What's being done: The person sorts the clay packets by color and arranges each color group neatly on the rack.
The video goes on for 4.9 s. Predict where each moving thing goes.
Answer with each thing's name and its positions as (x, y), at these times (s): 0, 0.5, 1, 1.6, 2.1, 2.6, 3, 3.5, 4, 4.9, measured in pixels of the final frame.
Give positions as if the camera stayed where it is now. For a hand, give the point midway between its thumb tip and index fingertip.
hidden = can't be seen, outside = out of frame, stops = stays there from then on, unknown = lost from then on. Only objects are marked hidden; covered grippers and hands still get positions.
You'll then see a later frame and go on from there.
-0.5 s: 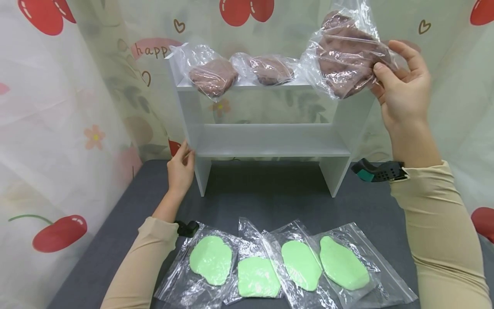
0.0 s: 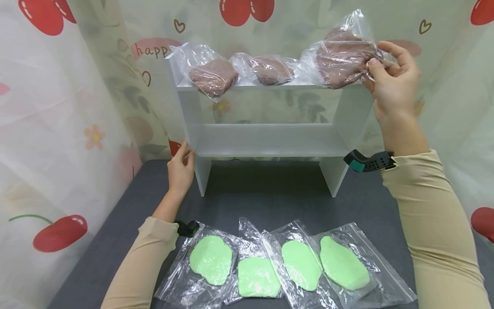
brown clay packet: (344, 58) (344, 69) (344, 72) stops
green clay packet: (343, 264) (343, 264) (343, 264) (343, 264) (343, 264) (343, 264) (343, 264) (342, 263) (341, 264) (328, 250)
right hand: (367, 56) (356, 63) (358, 70) (364, 96) (319, 162) (312, 209) (317, 229) (318, 237) (319, 238) (310, 222)

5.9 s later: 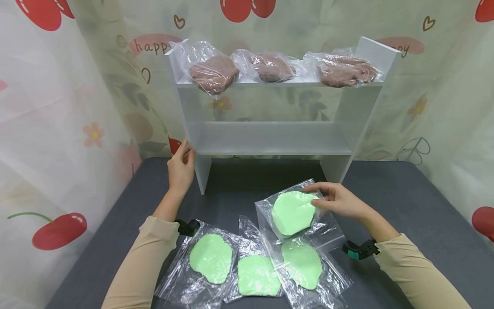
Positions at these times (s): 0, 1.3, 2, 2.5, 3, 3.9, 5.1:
green clay packet: (293, 213) (283, 172) (278, 143) (275, 133) (267, 124) (239, 134) (222, 137)
right hand: (306, 195) (303, 165) (301, 146) (293, 138) (282, 134) (249, 137) (228, 151)

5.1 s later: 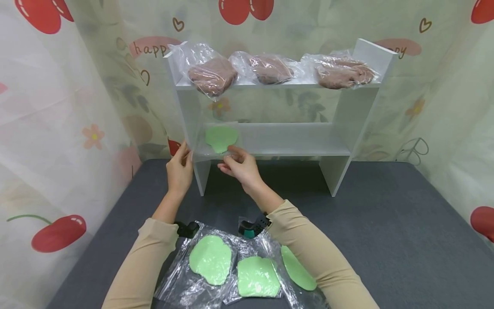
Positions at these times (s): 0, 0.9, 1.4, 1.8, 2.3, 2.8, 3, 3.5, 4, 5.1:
green clay packet: (297, 269) (297, 269) (297, 269) (297, 269) (297, 269) (297, 269) (301, 266) (302, 265) (301, 265) (290, 233)
right hand: (227, 152) (248, 177) (263, 192) (280, 198) (294, 210) (287, 234) (287, 238) (286, 241) (285, 239) (293, 211)

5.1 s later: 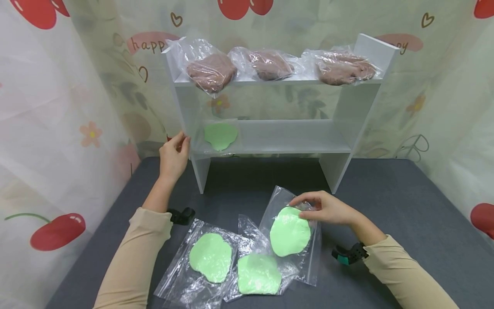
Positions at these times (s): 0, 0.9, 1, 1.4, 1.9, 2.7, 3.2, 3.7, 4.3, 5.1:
green clay packet: (290, 232) (284, 181) (284, 176) (282, 157) (283, 139) (272, 130) (257, 133) stops
right hand: (293, 209) (299, 168) (300, 164) (301, 149) (302, 139) (286, 131) (267, 141) (261, 150) (266, 177) (269, 236)

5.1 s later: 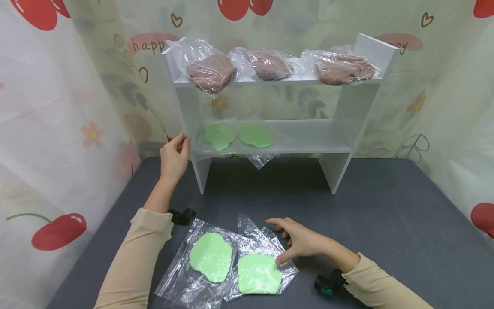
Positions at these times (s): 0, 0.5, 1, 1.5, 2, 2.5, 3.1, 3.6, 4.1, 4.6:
squarish green clay packet: (259, 274) (259, 274) (258, 274) (257, 262) (260, 247) (260, 232) (268, 198) (275, 168) (283, 143) (286, 133)
right hand: (269, 236) (264, 247) (264, 255) (266, 243) (271, 229) (274, 215) (285, 186) (292, 161) (300, 143) (301, 136)

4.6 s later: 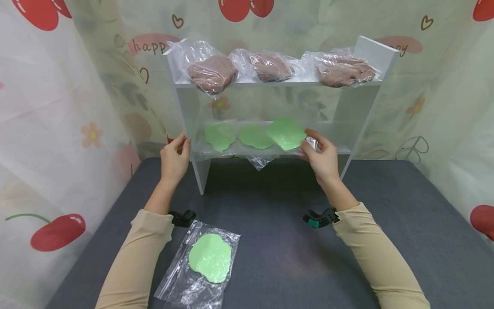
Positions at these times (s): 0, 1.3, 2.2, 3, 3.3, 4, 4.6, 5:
green clay packet: (210, 257) (210, 257) (210, 257) (210, 257) (210, 258) (214, 259) (220, 261) (230, 250)
right hand: (301, 137) (300, 144) (260, 199) (223, 231) (216, 237) (214, 246) (225, 240) (238, 231)

